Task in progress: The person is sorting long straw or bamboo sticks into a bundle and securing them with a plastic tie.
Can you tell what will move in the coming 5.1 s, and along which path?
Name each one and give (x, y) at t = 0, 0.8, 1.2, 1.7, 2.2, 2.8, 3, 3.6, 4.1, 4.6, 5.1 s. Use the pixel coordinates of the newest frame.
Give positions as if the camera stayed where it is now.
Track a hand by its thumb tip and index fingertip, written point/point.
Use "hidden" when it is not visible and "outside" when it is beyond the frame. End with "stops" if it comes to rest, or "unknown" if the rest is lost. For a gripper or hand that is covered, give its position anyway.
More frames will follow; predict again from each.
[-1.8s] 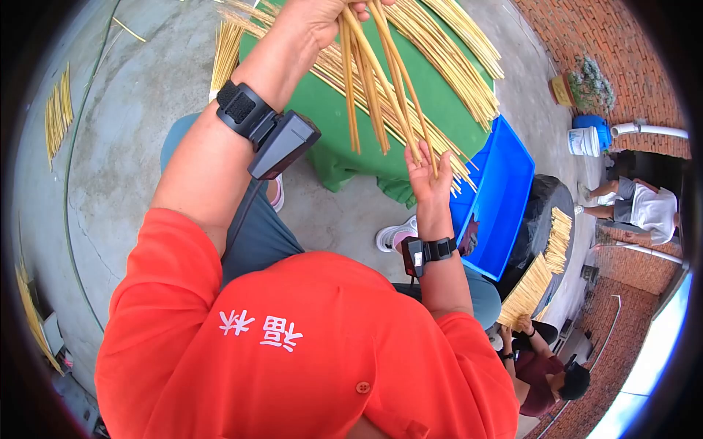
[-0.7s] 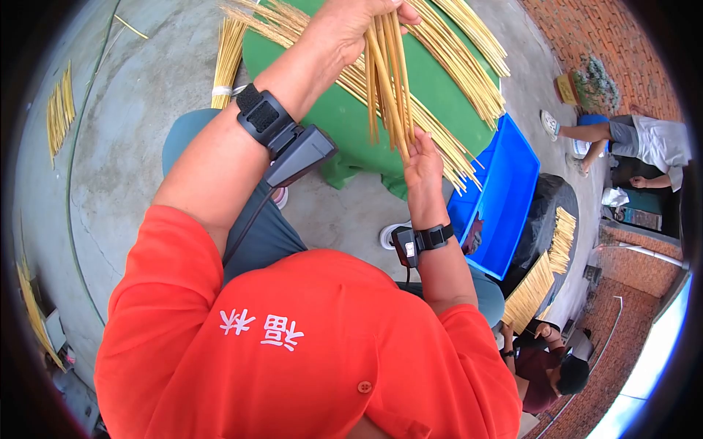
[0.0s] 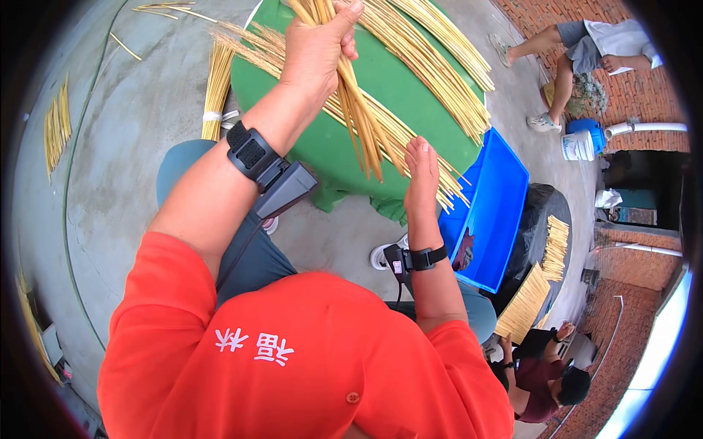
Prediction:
bundle of straw stalks: (335, 53) (373, 26) (398, 28) (395, 37) (412, 55) hidden hidden hidden hidden hidden hidden
thin bundle of straw stalks: hidden hidden hidden hidden hidden hidden hidden hidden (346, 70) (357, 74) (372, 74)
left hand: (363, 6)/(350, 9) (395, 51)/(377, 57) (408, 79)/(406, 81) (411, 85)/(411, 88) (420, 100)/(421, 103) (403, 64)/(407, 65) (398, 56)/(401, 55) (384, 52)/(388, 48) (399, 66)/(405, 67) (407, 78)/(413, 81) (386, 53)/(393, 52)
right hand: (424, 141)/(418, 134) (415, 134)/(423, 131) (448, 119)/(460, 116) (437, 108)/(449, 104) (441, 116)/(457, 111) (455, 131)/(465, 128) (443, 141)/(449, 138) (411, 140)/(414, 129) (408, 141)/(412, 136) (416, 138)/(419, 135) (424, 137)/(427, 136)

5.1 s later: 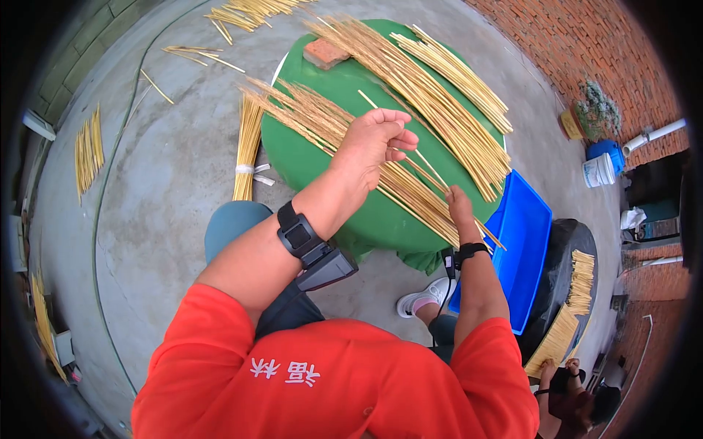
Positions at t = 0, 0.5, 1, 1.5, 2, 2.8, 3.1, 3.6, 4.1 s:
thin bundle of straw stalks: (390, 148) (393, 71) (377, 94) (372, 97) (354, 112) (365, 130) (340, 105) (338, 105) (333, 103)
left hand: (402, 123)/(409, 121) (388, 120)/(377, 110) (395, 109)/(408, 107) (386, 97)/(403, 97) (351, 73)/(365, 68) (337, 74)/(349, 69) (346, 77)/(354, 70) (346, 77)/(356, 68) (340, 75)/(350, 70)
right hand: (446, 190)/(449, 189) (435, 170)/(431, 174) (400, 188)/(391, 188) (403, 207)/(395, 206) (463, 204)/(449, 200) (448, 245)/(444, 241) (438, 247)/(435, 243) (435, 248)/(435, 247) (503, 247)/(499, 243)

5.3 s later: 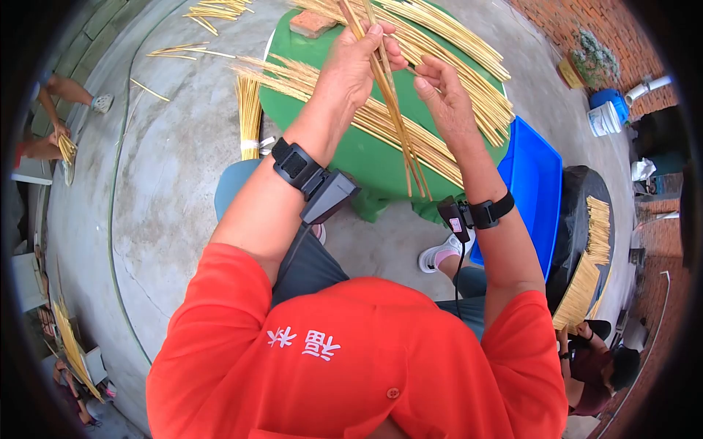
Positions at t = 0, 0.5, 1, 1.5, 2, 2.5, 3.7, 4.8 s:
thin bundle of straw stalks: (373, 46) (344, 58) (321, 47) (333, 42) (332, 43) (336, 58) (338, 57) (342, 61)
left hand: (383, 24)/(394, 29) (363, 36)/(374, 48) outside/(348, 14) (346, 8)/(365, 25) (342, 11)/(361, 25) (346, 31)/(361, 36) (338, 31)/(350, 42) (340, 29)/(352, 38)
right hand: (415, 77)/(425, 58) (401, 173)/(410, 172) (440, 154)/(442, 153) (436, 147)/(440, 136) (441, 142)/(447, 139) (456, 110)/(461, 121) (408, 150)/(413, 147) (482, 166)/(457, 159)

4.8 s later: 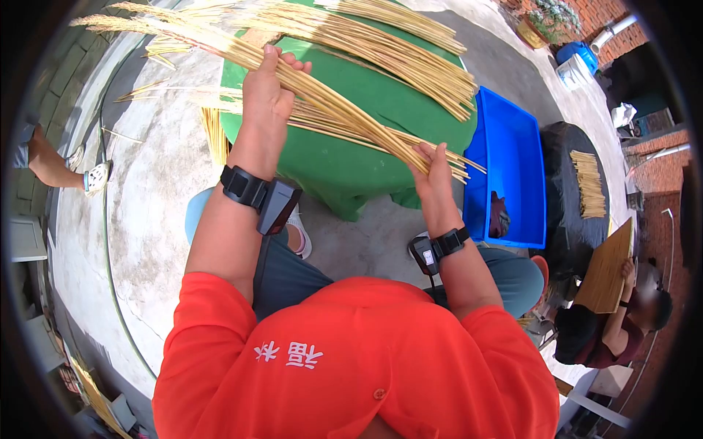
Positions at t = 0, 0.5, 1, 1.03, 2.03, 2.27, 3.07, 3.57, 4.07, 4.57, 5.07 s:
thin bundle of straw stalks: (280, 72) (277, 76) (256, 65) (256, 62) (300, 47) (303, 46) (306, 49) (301, 49) (306, 50) (308, 59) (296, 63)
left hand: (268, 44)/(281, 49) (260, 49)/(273, 53) (263, 46)/(268, 53) (265, 46)/(271, 54) (319, 44)/(325, 60) (322, 45)/(327, 61) (324, 47)/(330, 64) (323, 48)/(328, 63) (324, 49)/(331, 63) (322, 49)/(329, 63) (314, 55)/(315, 65)
right hand: (445, 142)/(420, 141) (402, 148)/(388, 146) (382, 184)/(374, 175) (381, 186)/(373, 176) (364, 199)/(367, 199) stops

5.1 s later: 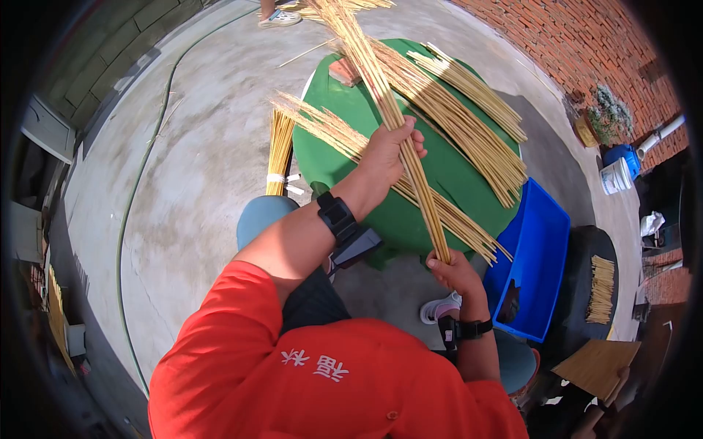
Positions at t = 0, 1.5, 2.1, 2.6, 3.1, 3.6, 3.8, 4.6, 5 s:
thin bundle of straw stalks: (392, 115) (423, 115) (426, 129) (423, 126) hidden hidden hidden hidden hidden
left hand: (411, 115)/(409, 124) (443, 157)/(443, 159) (440, 155)/(443, 156) (434, 147)/(437, 146) (427, 139)/(431, 137) (430, 141)/(434, 141) (436, 151)/(440, 152) (408, 120)/(412, 117) (411, 120)/(415, 118)
right hand: (427, 261)/(431, 261) (475, 190)/(486, 188) (475, 190)/(486, 184) (472, 189)/(476, 181) (441, 207)/(447, 193) (437, 207)/(442, 197) (438, 205)/(442, 198) (428, 210)/(438, 196) (430, 208)/(430, 201)

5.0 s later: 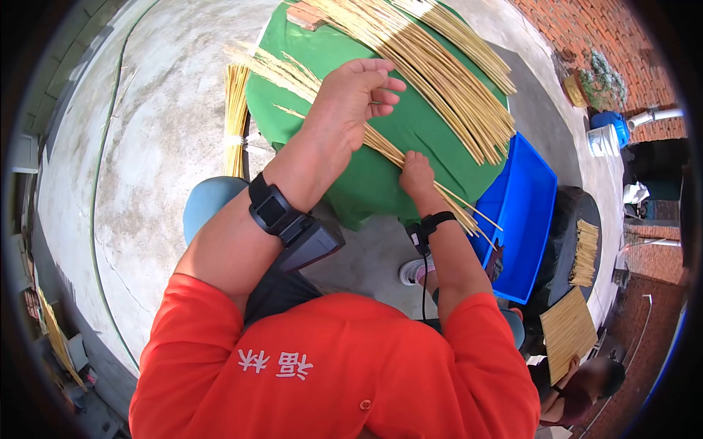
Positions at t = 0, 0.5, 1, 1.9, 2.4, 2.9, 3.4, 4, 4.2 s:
bundle of tasseled straw stalks: (368, 134) (363, 87) (558, 65) (481, 60) (432, 66) (380, 76) (367, 78) (361, 80) (361, 80)
left hand: (384, 69)/(390, 66) (388, 72)/(394, 69) (477, 131)/(456, 68) (479, 122)/(459, 82) (481, 97)/(484, 100) (365, 21)/(371, 34) (378, 40)/(381, 47) (371, 43)/(380, 53) (371, 43)/(377, 54)
right hand: (407, 165)/(408, 157) (412, 161)/(423, 156) (478, 88)/(478, 87) (392, 120)/(396, 102) (423, 180)/(426, 170) (545, 182)/(526, 175) (518, 169)/(494, 162) (479, 190)/(492, 183) (478, 192)/(493, 184)

